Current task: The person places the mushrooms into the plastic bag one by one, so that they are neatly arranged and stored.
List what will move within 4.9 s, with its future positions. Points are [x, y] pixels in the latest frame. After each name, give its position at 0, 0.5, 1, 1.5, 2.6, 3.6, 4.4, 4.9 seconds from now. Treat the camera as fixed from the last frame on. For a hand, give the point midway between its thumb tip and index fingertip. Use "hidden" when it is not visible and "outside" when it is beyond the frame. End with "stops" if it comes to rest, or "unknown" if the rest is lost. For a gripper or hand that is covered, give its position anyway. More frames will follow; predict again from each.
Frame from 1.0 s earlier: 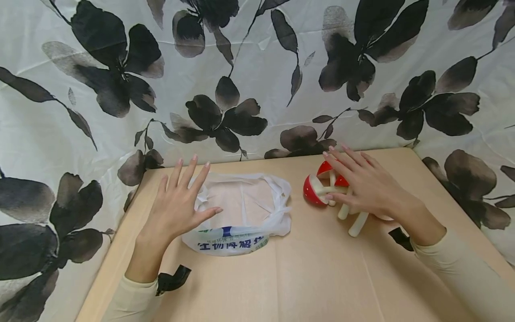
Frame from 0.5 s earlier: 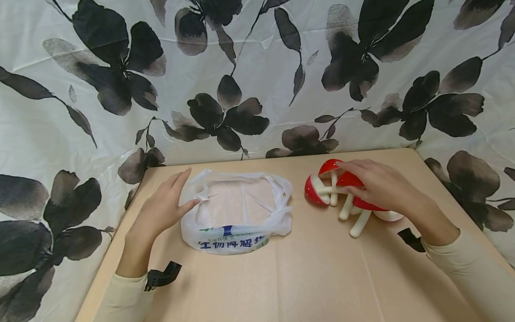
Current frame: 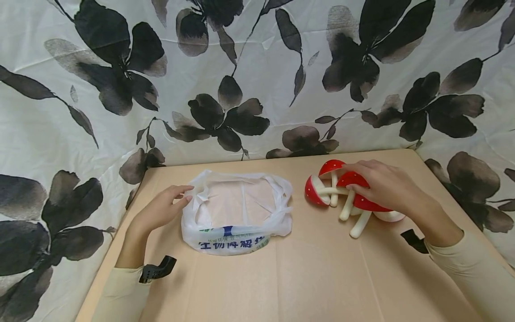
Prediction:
red-capped toy mushroom: [321, 191] [321, 191] [321, 191] [321, 191] [319, 192] [313, 176] [317, 166] [316, 165]
right hand: [348, 182] [356, 181] [355, 185] [335, 187] [328, 201] [317, 187] [320, 175] [319, 174]

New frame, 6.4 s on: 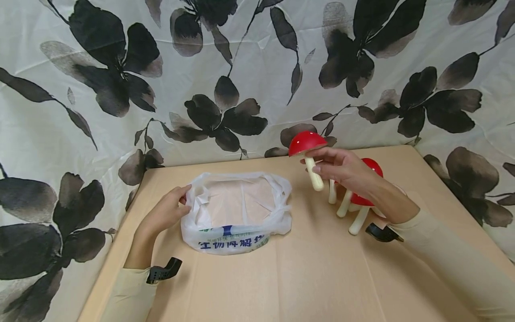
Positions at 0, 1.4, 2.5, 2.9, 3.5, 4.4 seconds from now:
red-capped toy mushroom: [310, 154] [291, 153] [264, 165] [253, 167] [240, 174] [216, 185]
right hand: [310, 162] [291, 161] [264, 170] [255, 173] [238, 180] [214, 191]

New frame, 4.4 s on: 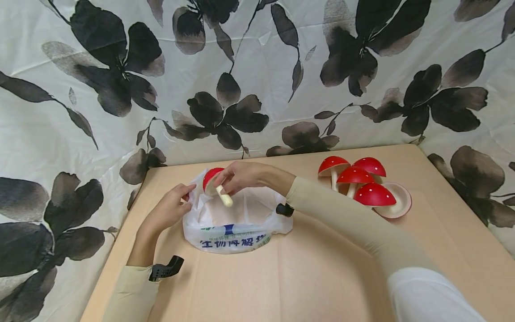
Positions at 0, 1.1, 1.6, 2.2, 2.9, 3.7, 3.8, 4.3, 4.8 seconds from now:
red-capped toy mushroom: [217, 184] [211, 187] [209, 187] [209, 191] stops
right hand: [215, 191] [205, 196] [203, 194] [205, 201] [204, 205] [212, 198] [215, 196] [235, 186] [260, 178]

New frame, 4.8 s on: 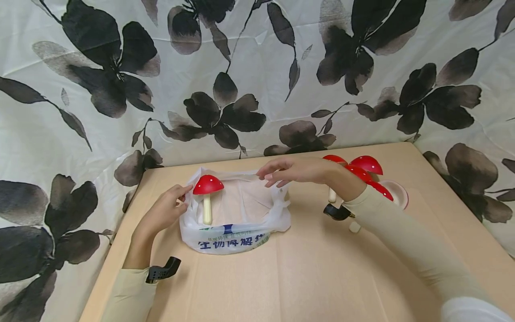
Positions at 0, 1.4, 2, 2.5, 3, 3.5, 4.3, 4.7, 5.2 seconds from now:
orange-red-capped toy mushroom: [332, 172] [332, 172] [332, 172] [329, 172] [326, 171] [315, 185] [290, 184] [291, 185] [306, 182]
right hand: [262, 178] [313, 167] [326, 161] [330, 154] [329, 156] [312, 174] [296, 188] [290, 192] [303, 187]

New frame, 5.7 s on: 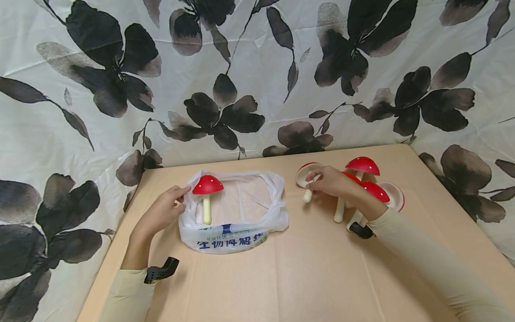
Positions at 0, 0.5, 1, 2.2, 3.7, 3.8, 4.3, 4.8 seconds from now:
orange-red-capped toy mushroom: [309, 180] [307, 177] [310, 168] [298, 157] [266, 163] [264, 162] [253, 163] [243, 167]
right hand: [305, 185] [306, 182] [307, 175] [297, 164] [266, 169] [264, 169] [252, 170] [242, 175]

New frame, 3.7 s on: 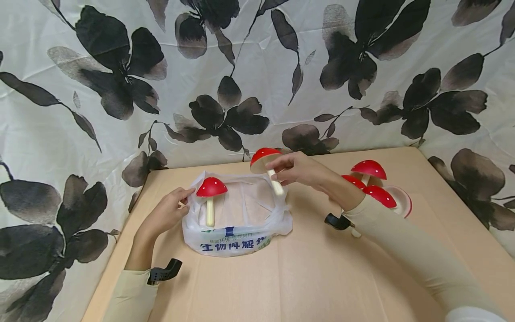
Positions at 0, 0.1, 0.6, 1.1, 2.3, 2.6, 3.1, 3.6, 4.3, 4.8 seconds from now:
orange-red-capped toy mushroom: [269, 167] [266, 167] [255, 167] [245, 171] [238, 180] [237, 184] [238, 185] stops
right hand: [268, 173] [266, 173] [254, 174] [244, 179] [233, 193] [229, 194] [236, 202] [237, 203] [245, 203] [261, 197]

